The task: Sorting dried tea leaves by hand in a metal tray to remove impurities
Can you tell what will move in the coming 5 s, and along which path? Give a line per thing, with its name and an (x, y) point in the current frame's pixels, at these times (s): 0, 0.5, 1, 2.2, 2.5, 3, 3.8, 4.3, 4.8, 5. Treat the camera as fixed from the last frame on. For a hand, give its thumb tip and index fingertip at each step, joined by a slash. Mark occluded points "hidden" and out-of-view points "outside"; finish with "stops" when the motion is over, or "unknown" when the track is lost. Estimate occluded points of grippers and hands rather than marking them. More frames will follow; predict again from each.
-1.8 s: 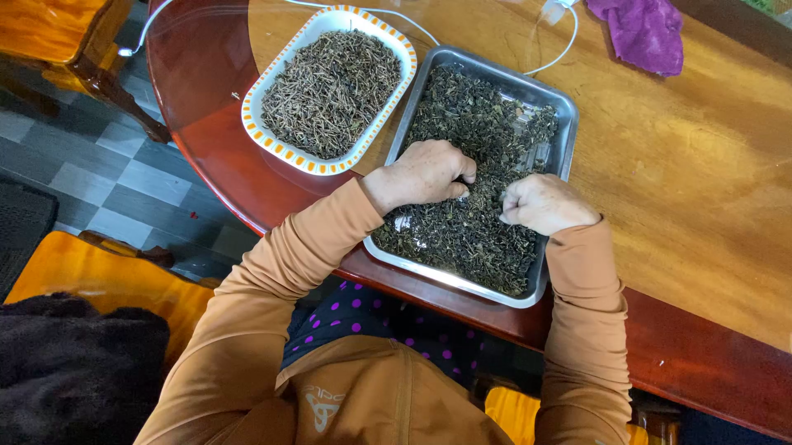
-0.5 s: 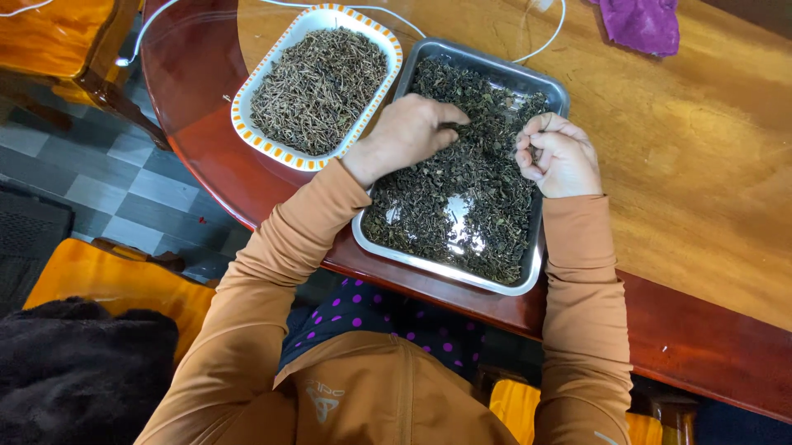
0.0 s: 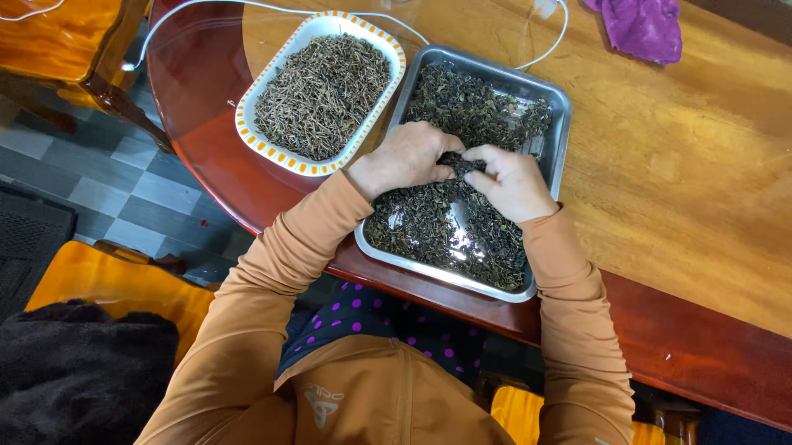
left hand: (449, 172)/(457, 154) (440, 161)/(452, 150) (445, 177)/(451, 175) (452, 173)/(447, 170) (455, 190)/(454, 188) (455, 192)/(459, 190) (458, 191)/(453, 190) (466, 182)/(454, 185) (459, 168)/(457, 168) (452, 181)/(454, 177)
right hand: (474, 172)/(464, 156) (490, 176)/(483, 163) (466, 184)/(465, 177) (469, 195)/(472, 191) (499, 161)/(498, 164) (482, 197)/(482, 183) (482, 212)/(485, 205) (486, 179)/(485, 173) (504, 144)/(504, 153) (501, 152)/(509, 148)

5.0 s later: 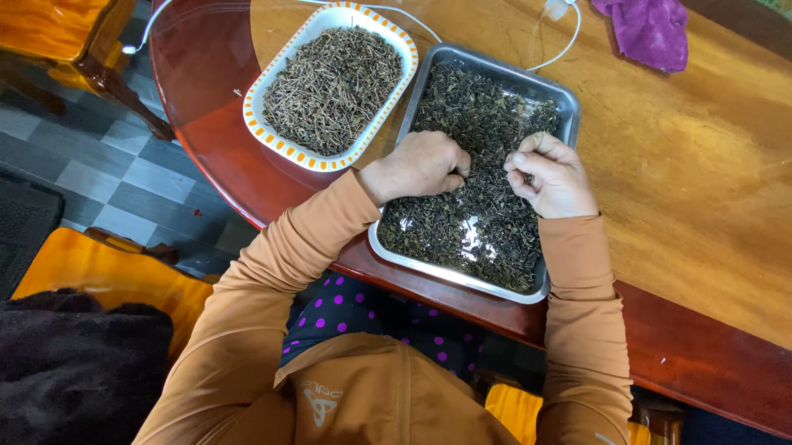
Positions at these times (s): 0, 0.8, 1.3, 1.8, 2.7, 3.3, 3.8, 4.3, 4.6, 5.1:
left hand: (461, 181)/(463, 177) (477, 142)/(475, 144) (474, 123)/(477, 114) (478, 150)/(481, 154) (464, 155)/(467, 160) (458, 157)/(455, 155) (450, 158)/(448, 160) (479, 142)/(481, 146) (471, 132)/(480, 126) (475, 165)/(484, 162)
right hand: (513, 155)/(521, 150) (496, 182)/(486, 184) (499, 175)/(492, 171) (501, 185)/(499, 180) (507, 185)/(503, 179) (478, 192)/(476, 192) (517, 158)/(511, 166) (527, 194)/(523, 197) (510, 173)/(498, 172) (475, 214)/(482, 200)

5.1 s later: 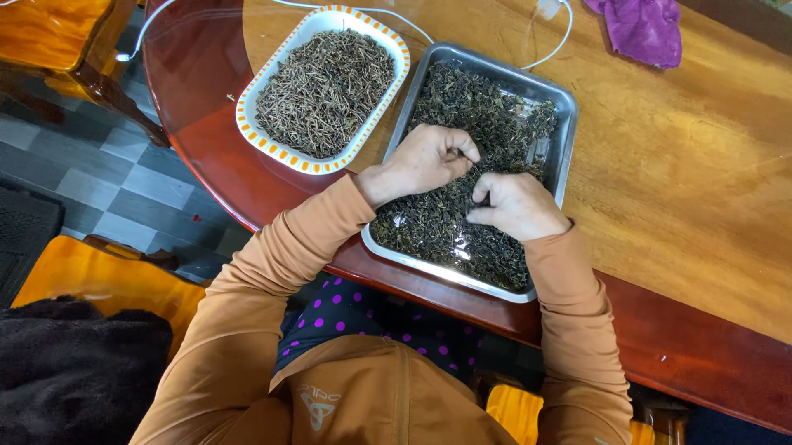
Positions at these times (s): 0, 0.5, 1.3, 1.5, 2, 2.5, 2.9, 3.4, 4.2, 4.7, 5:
left hand: (467, 165)/(477, 162) (459, 154)/(466, 154) (456, 142)/(461, 138) (456, 142)/(461, 138) (450, 144)/(455, 143) (449, 145)/(453, 145) (448, 145)/(452, 147) (425, 129)/(424, 132) (460, 151)/(454, 155) (457, 165)/(461, 165) (447, 188)/(449, 183)
right hand: (469, 214)/(475, 200) (510, 226)/(529, 221) (417, 231)/(406, 212) (453, 202)/(450, 188) (460, 196)/(455, 193) (453, 196)/(456, 199) (452, 198)/(453, 197) (512, 153)/(507, 154) (483, 177)/(475, 158) (478, 193)/(478, 183) (484, 181)/(485, 174)

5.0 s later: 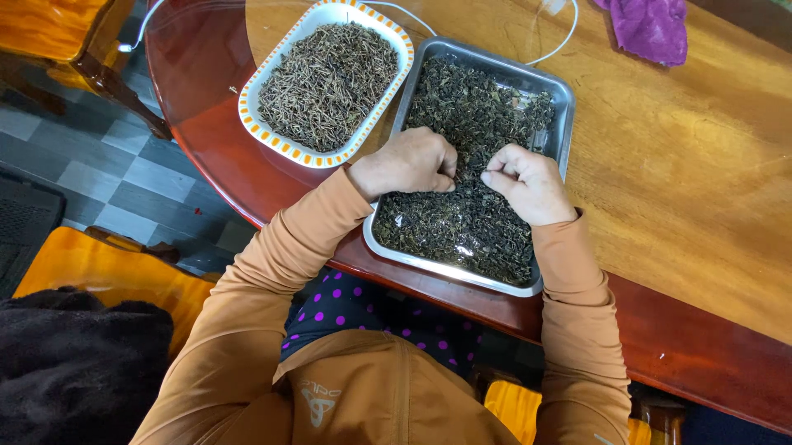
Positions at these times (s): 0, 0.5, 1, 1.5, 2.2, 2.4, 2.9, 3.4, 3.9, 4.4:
small bunch of dried tea stems: hidden hidden hidden hidden (530, 171) (530, 170) (523, 168) (477, 176) (434, 139) hidden
left hand: (451, 183)/(453, 178) (459, 169)/(459, 173) (463, 149)/(462, 155) (462, 140)/(458, 149) (454, 163)/(453, 160) (448, 178)/(444, 172) (455, 167)/(460, 168) (476, 139)/(489, 160) (420, 94)/(463, 108) (389, 26)/outside
right hand: (488, 177)/(489, 170) (509, 152)/(509, 165) (516, 154)/(518, 162) (503, 157)/(501, 157) (522, 152)/(523, 145) (524, 155)/(527, 145) (534, 143)/(519, 138) (560, 125)/(494, 120) (598, 139)/(553, 102) (586, 145)/(546, 137)

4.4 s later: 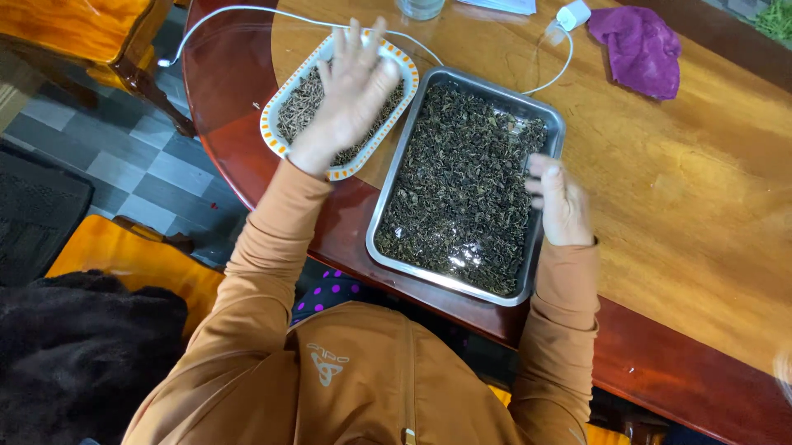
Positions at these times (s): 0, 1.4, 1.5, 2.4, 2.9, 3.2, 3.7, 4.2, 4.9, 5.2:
left hand: (393, 66)/(382, 21) (454, 185)/(473, 160) (456, 172)/(472, 160) (449, 129)/(468, 124) (458, 136)/(470, 128) (462, 140)/(464, 140) (449, 166)/(443, 161) (511, 227)/(493, 231) (532, 366)/(533, 365) (502, 400)/(499, 396)
right hand: (559, 170)/(531, 159) (465, 202)/(479, 170) (479, 189)/(481, 168) (496, 163)/(491, 155) (501, 154)/(500, 154) (493, 175)/(493, 166) (504, 167)/(504, 167) (503, 155)/(503, 155) (533, 131)/(528, 125) (521, 146)/(526, 133)

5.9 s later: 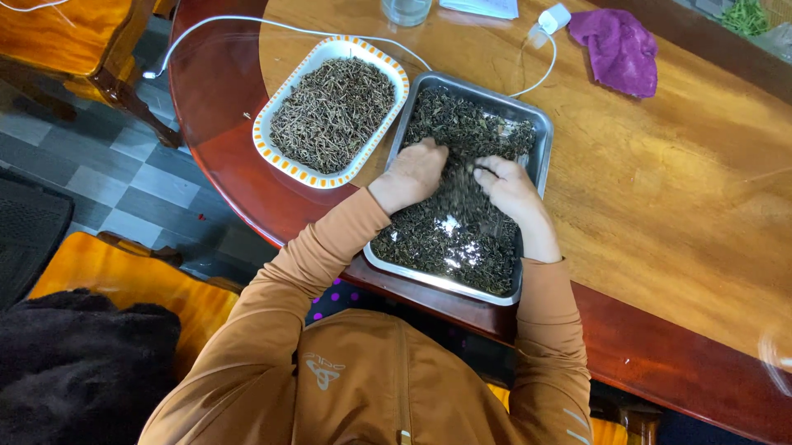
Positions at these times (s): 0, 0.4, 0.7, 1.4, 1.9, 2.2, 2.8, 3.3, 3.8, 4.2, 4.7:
left hand: (436, 167)/(439, 164) (438, 144)/(456, 142) (430, 134)/(443, 131) (441, 147)/(445, 143) (446, 193)/(446, 188) (439, 195)/(437, 194) (440, 196)/(432, 196) (447, 174)/(437, 176) (439, 150)/(441, 153) (449, 159)/(448, 157) (442, 173)/(438, 172)
right hand: (478, 168)/(474, 161) (495, 172)/(494, 168) (471, 187)/(469, 174) (457, 188)/(451, 187) (482, 172)/(481, 171) (487, 166)/(483, 167) (492, 166)/(494, 164) (480, 178)/(483, 185) (474, 167)/(465, 165) (474, 171)/(471, 168) (477, 170)/(472, 157)

